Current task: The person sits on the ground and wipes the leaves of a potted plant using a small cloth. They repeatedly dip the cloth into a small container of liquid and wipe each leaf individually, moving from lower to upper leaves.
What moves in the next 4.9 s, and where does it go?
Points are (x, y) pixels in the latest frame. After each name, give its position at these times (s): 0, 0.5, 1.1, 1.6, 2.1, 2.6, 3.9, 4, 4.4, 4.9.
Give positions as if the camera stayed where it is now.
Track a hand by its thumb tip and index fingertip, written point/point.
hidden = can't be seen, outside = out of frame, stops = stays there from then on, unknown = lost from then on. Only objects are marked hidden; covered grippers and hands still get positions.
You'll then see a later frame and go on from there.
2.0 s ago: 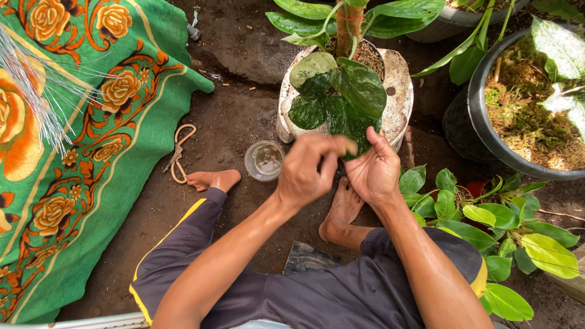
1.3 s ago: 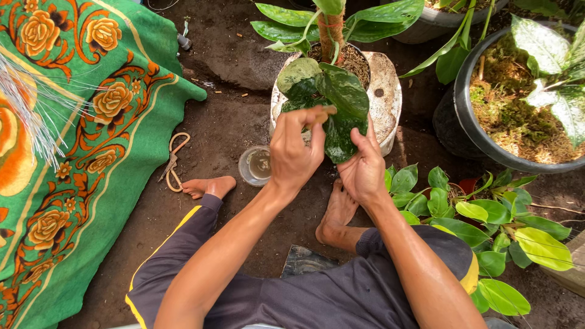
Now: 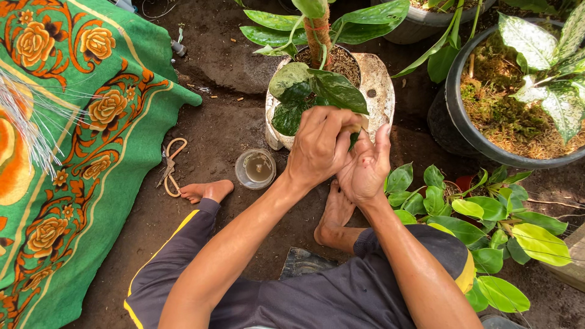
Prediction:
small tan cloth: (358, 123) (346, 122) (332, 120) (314, 127) (329, 121) (315, 122) (277, 148) (275, 149) (333, 97) (344, 114)
left hand: (348, 128)/(353, 118) (324, 159)/(339, 155) (319, 127)/(326, 123) (317, 133)/(304, 123) (333, 129)/(320, 115) (317, 125)/(301, 111) (265, 163)/(266, 157) (276, 148)/(271, 142) (337, 96)/(325, 93) (354, 98)/(332, 97)
right hand: (388, 130)/(343, 119) (374, 124)/(347, 108) (355, 129)/(354, 103) (352, 127)/(368, 104) (339, 133)/(351, 104) (356, 122)/(360, 122) (376, 107)/(363, 112) (375, 106)/(364, 110) (370, 105)/(364, 100) (372, 103)/(363, 103)

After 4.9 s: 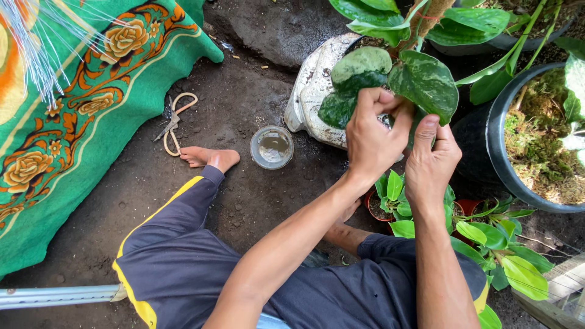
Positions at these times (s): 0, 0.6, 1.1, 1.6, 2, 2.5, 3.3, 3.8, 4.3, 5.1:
small tan cloth: (397, 119) (403, 144) (409, 124) (405, 115) (402, 104) (399, 123) (395, 152) (326, 168) (343, 168) (377, 168)
left hand: (410, 105)/(387, 97) (400, 148)/(398, 140) (414, 129)/(401, 116) (410, 119)/(394, 99) (404, 111)/(397, 89) (402, 99)/(385, 84) (385, 149)/(396, 131) (319, 165)/(321, 149) (367, 118)/(351, 102) (375, 167)/(376, 148)
right hand: (429, 115)/(413, 111) (439, 116)/(412, 104) (440, 109)/(406, 116) (419, 113)/(404, 119) (410, 108)/(414, 98) (417, 107)/(409, 97) (408, 133)/(403, 88) (400, 118)/(387, 114) (396, 122)/(379, 115) (407, 119)/(387, 102)

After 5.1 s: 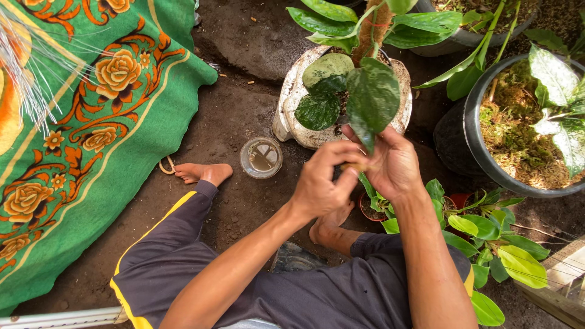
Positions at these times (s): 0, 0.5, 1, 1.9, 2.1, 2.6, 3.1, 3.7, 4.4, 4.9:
small tan cloth: (357, 167) (395, 177) (362, 98) (351, 98) (358, 120) hidden hidden (362, 94) (375, 110) (355, 157)
left hand: (356, 166)/(354, 149) (385, 181)/(392, 146) (348, 108)/(352, 91) (336, 103)/(343, 84) (345, 127)/(357, 108) (263, 153)/(269, 148) (261, 157)/(265, 150) (360, 107)/(357, 77) (363, 120)/(375, 107) (340, 156)/(352, 154)
right hand: (382, 118)/(363, 104) (366, 139)/(375, 107) (363, 129)/(369, 102) (386, 123)/(375, 105) (386, 124)/(376, 106) (388, 123)/(382, 102) (385, 126)/(380, 105) (383, 127)/(374, 108) (402, 121)/(374, 111) (391, 119)/(381, 101)

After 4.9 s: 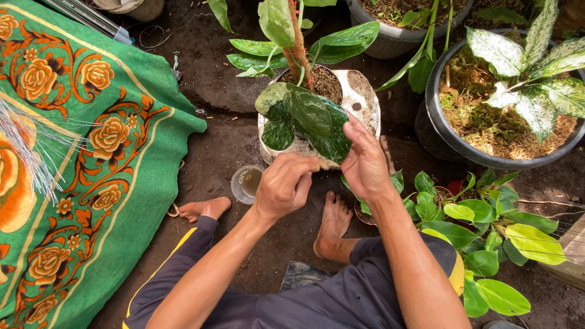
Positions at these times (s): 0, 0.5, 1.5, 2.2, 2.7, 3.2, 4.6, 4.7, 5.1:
small tan cloth: (321, 164) (295, 177) hidden hidden (247, 175) hidden (256, 11) (274, 4) (296, 78)
left hand: (309, 167)/(316, 162) (286, 180)/(287, 171) (267, 179)/(270, 179) (264, 183)/(268, 180) (244, 177)/(242, 172) (270, 88)/(276, 63) (256, 21)/outside (270, 18)/outside (280, 78)/(293, 45)
right hand: (348, 123)/(340, 109) (385, 112)/(387, 102) (286, 126)/(307, 99) (296, 91)/(286, 84) (317, 84)/(278, 80) (328, 75)/(276, 75) (294, 24)/(290, 22) (300, 36)/(291, 28) (316, 38)/(304, 41)

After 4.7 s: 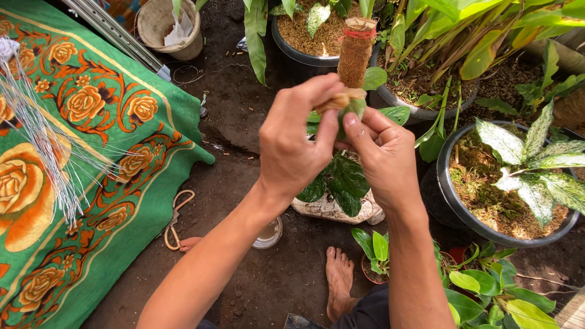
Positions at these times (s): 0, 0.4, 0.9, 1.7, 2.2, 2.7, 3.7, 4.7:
small tan cloth: (342, 99) (348, 155) (357, 119) (347, 110) (364, 117) (345, 127) hidden (368, 137)
left hand: (334, 106)/(328, 77) (330, 150)/(354, 133) (341, 121)/(357, 93) (330, 103)/(344, 77) (353, 116)/(371, 88) (346, 149)/(371, 126) (275, 223)/(279, 223) (364, 149)/(357, 134)
right hand: (350, 118)/(340, 108) (361, 120)/(347, 119) (355, 134)/(344, 114) (348, 130)/(341, 111) (352, 132)/(340, 108) (376, 124)/(350, 105) (366, 123)/(386, 107) (392, 103)/(396, 84)

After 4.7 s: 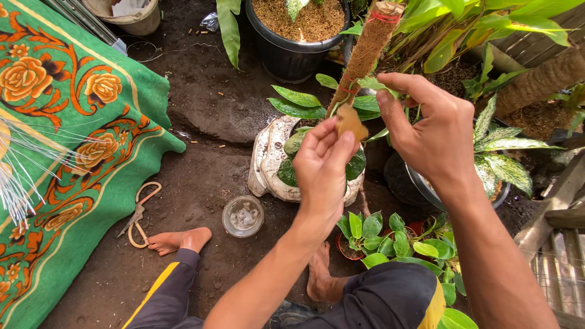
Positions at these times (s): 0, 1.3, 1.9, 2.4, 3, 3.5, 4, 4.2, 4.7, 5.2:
small tan cloth: (350, 122) (354, 81) (382, 93) (324, 80) (387, 102) (342, 140) (248, 214) (246, 214) (241, 214) (344, 140)
left hand: (348, 134)/(339, 120) (358, 98)/(322, 76) (381, 113)/(352, 90) (320, 96)/(288, 75) (376, 106)/(395, 70) (326, 142)/(330, 101) (243, 217)/(249, 210) (248, 209)/(255, 208) (240, 210)/(242, 204) (329, 152)/(339, 135)
right hand: (379, 90)/(383, 72) (402, 92)/(379, 84) (400, 96)/(379, 81) (393, 101)/(370, 89) (406, 111)/(377, 103) (404, 110)/(380, 95) (341, 165)/(347, 150) (353, 163)/(354, 152) (342, 169)/(343, 165) (346, 165)/(337, 151)

